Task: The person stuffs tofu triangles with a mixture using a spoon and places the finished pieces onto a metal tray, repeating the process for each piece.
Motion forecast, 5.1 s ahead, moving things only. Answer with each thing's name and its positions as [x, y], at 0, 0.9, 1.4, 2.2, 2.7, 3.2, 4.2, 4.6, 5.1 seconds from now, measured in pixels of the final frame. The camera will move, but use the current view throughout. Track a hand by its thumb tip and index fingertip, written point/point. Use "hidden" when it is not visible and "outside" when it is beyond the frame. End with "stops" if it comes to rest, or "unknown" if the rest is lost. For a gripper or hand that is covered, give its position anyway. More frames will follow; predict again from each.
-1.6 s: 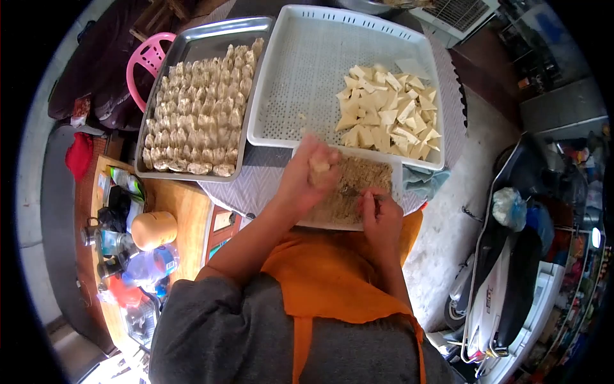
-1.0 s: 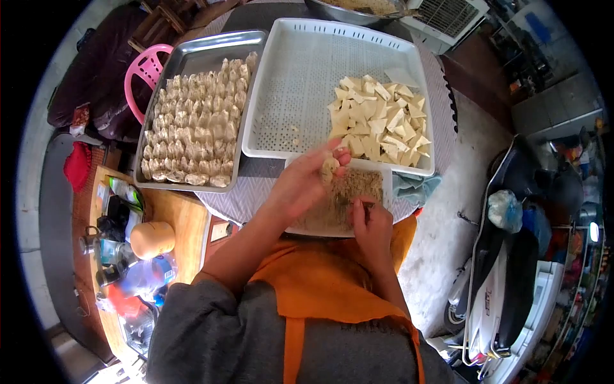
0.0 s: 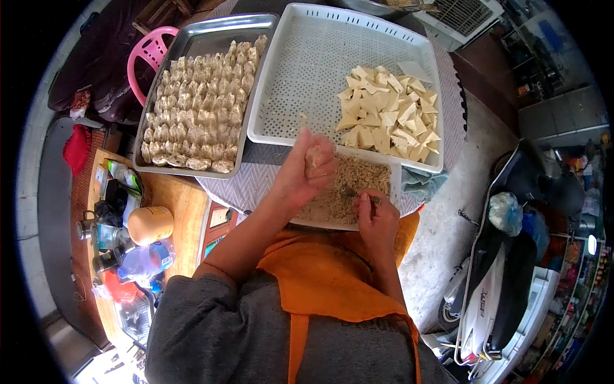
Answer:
metal spoon: [358, 195] [360, 196] [357, 195] [348, 185] [368, 188] [380, 191] [368, 195] stops
tofu triangle: [315, 158] [324, 171] [313, 167] [295, 161] hidden hidden [330, 172] [340, 175] [330, 175]
left hand: [313, 131]/[321, 150] [325, 144]/[341, 145] [315, 140]/[318, 165] [292, 127]/[298, 152] [325, 150]/[333, 167] [337, 160]/[339, 176] [324, 145]/[340, 157] [332, 141]/[347, 153] [321, 145]/[327, 169]
right hand: [365, 196]/[364, 194] [364, 197]/[364, 195] [367, 195]/[365, 194] [355, 186]/[351, 187] [386, 186]/[375, 185] [394, 192]/[388, 191] [372, 197]/[373, 195] stops

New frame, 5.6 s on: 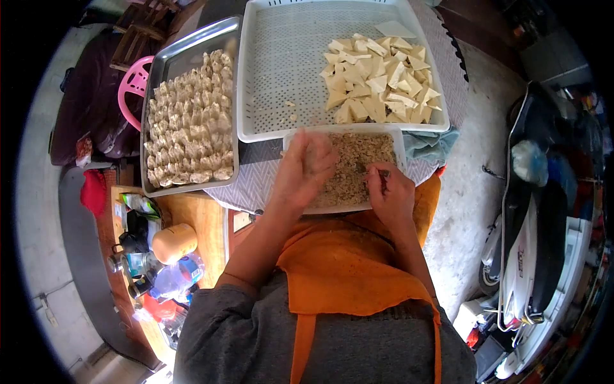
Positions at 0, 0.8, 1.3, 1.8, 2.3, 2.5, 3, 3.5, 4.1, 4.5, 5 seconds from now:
metal spoon: [367, 170] [366, 169] [365, 170] [365, 170] [378, 170] [384, 170] [400, 169] [384, 163] hidden hidden hidden
tofu triangle: [309, 161] [322, 152] [326, 154] [330, 152] [333, 150] [334, 149] [344, 165] hidden hidden hidden [303, 134]
left hand: [304, 128]/[315, 144] [305, 117]/[331, 122] [306, 125]/[330, 133] [305, 129]/[311, 149] [301, 131]/[306, 154] [327, 133]/[334, 142] [348, 170]/[349, 154] [308, 138]/[310, 166] [311, 140]/[324, 152] [302, 133]/[317, 160] [297, 121]/[310, 112]
right hand: [372, 171]/[374, 169] [371, 172]/[373, 169] [372, 172]/[373, 169] [371, 172]/[373, 169] [379, 171]/[378, 172] [385, 174]/[380, 175] [398, 171]/[387, 173] [385, 164]/[379, 166] [373, 164]/[371, 168] stops

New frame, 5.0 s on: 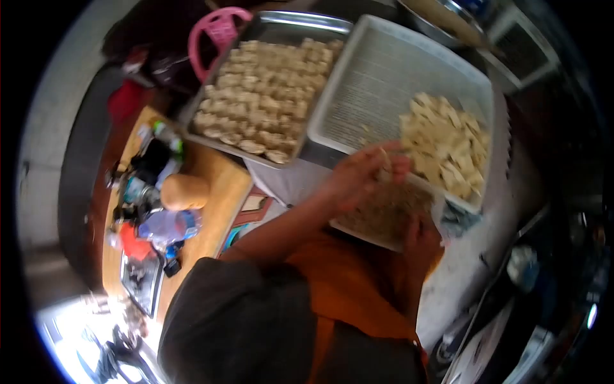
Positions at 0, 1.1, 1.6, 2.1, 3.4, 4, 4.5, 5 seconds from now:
metal spoon: hidden [409, 215] [406, 215] [404, 215] [408, 214] [407, 214] [415, 220] [395, 218]
tofu triangle: [385, 165] hidden [365, 172] hidden hidden hidden hidden hidden
tofu triangle: hidden hidden hidden hidden hidden [409, 141] [382, 178] [390, 194]
left hand: [389, 153]/[397, 149] [376, 149]/[378, 169] [365, 142]/[378, 154] [334, 124]/[336, 149] [380, 119]/[380, 118] [399, 141]/[406, 138] [385, 180]/[398, 166] [387, 191]/[403, 184]
right hand: [415, 215]/[412, 217] [414, 214]/[411, 214] [414, 215]/[410, 214] [414, 214]/[408, 213] [413, 214]/[409, 214] [414, 215]/[413, 214] [419, 230]/[419, 223] [397, 218]/[395, 212]

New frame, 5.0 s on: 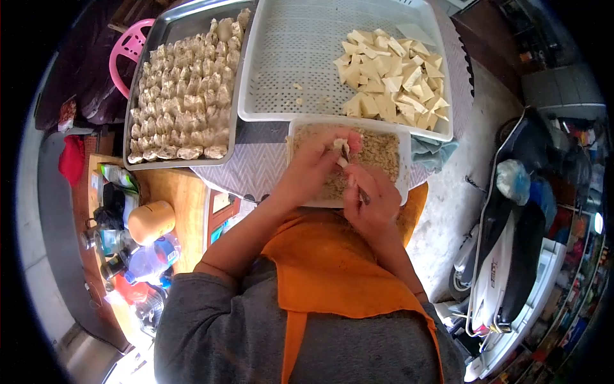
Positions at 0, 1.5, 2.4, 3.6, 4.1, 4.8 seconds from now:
metal spoon: [354, 178] [372, 175] [386, 168] [391, 171] [388, 172] [390, 177]
left hand: [337, 149]/[354, 135] [345, 156]/[356, 146] [354, 157]/[360, 148] [345, 136]/[342, 166] [338, 121]/[355, 144] [338, 136]/[338, 158]
right hand: [356, 177]/[352, 172] [375, 169]/[373, 168] [394, 162]/[384, 164] [401, 174]/[393, 170] [400, 176]/[392, 173] [401, 179]/[394, 176]

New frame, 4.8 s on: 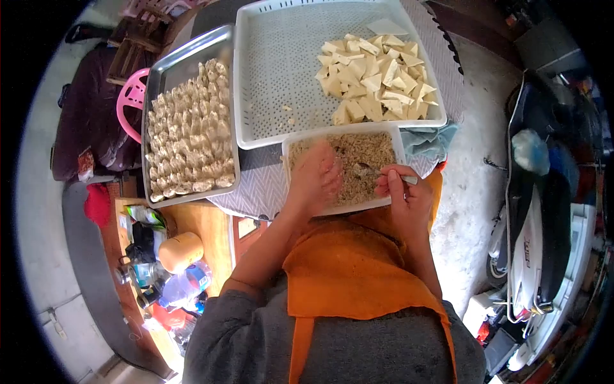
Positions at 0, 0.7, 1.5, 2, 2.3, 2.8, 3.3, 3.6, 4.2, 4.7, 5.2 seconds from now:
metal spoon: [380, 174] [394, 157] [379, 165] [377, 166] [377, 167] [375, 167] [371, 168] [374, 171] stops
tofu triangle: [327, 160] [331, 153] [338, 166] [342, 174] [332, 174] [330, 174] [329, 147] [283, 149] [217, 155] stops
left hand: [320, 147]/[324, 166] [341, 156]/[344, 151] [334, 141]/[334, 170] [340, 144]/[359, 153] [330, 141]/[342, 160] [320, 136]/[335, 162] [328, 143]/[331, 171] [267, 131]/[278, 141] [212, 145]/[214, 137] [321, 77]/[318, 69] [356, 79]/[344, 67]
right hand: [391, 173]/[385, 172] [412, 154]/[399, 156] [385, 163]/[380, 164] [383, 165]/[379, 166] [383, 166]/[379, 166] [381, 166]/[378, 166] [381, 168]/[377, 168] [379, 167]/[375, 168] [377, 170]/[374, 170] [374, 170]/[375, 170] [372, 171]/[375, 172]

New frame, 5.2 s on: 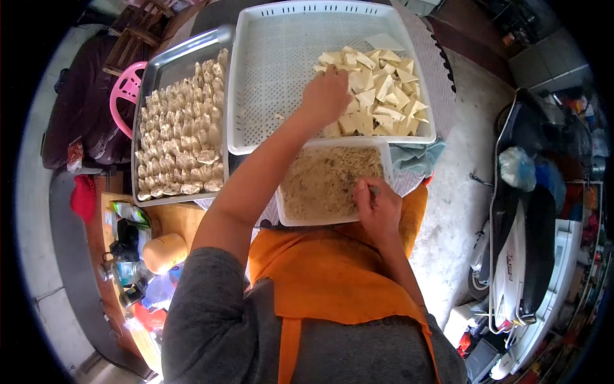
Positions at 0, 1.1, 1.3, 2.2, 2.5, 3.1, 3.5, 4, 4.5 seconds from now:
metal spoon: [365, 187] [335, 197] [357, 171] [357, 176] [343, 180] [344, 181] [369, 177] stops
tofu triangle: hidden [324, 176] [297, 170] [320, 171] [331, 173] [314, 174] [322, 172] [333, 168] [309, 166]
left hand: [350, 93]/[340, 80] [321, 176]/[340, 159] [297, 174]/[311, 157] [317, 175]/[334, 155] [327, 168]/[337, 155] [298, 141]/[327, 157] [324, 158]/[324, 180] [332, 165]/[338, 154] [309, 150]/[319, 164]
right hand: [360, 185]/[362, 185] [339, 200]/[335, 191] [360, 178]/[353, 173] [362, 175]/[356, 176] [344, 181]/[344, 179] [364, 176]/[352, 179] [395, 174]/[382, 176] [383, 171]/[369, 176] [386, 167]/[373, 170]

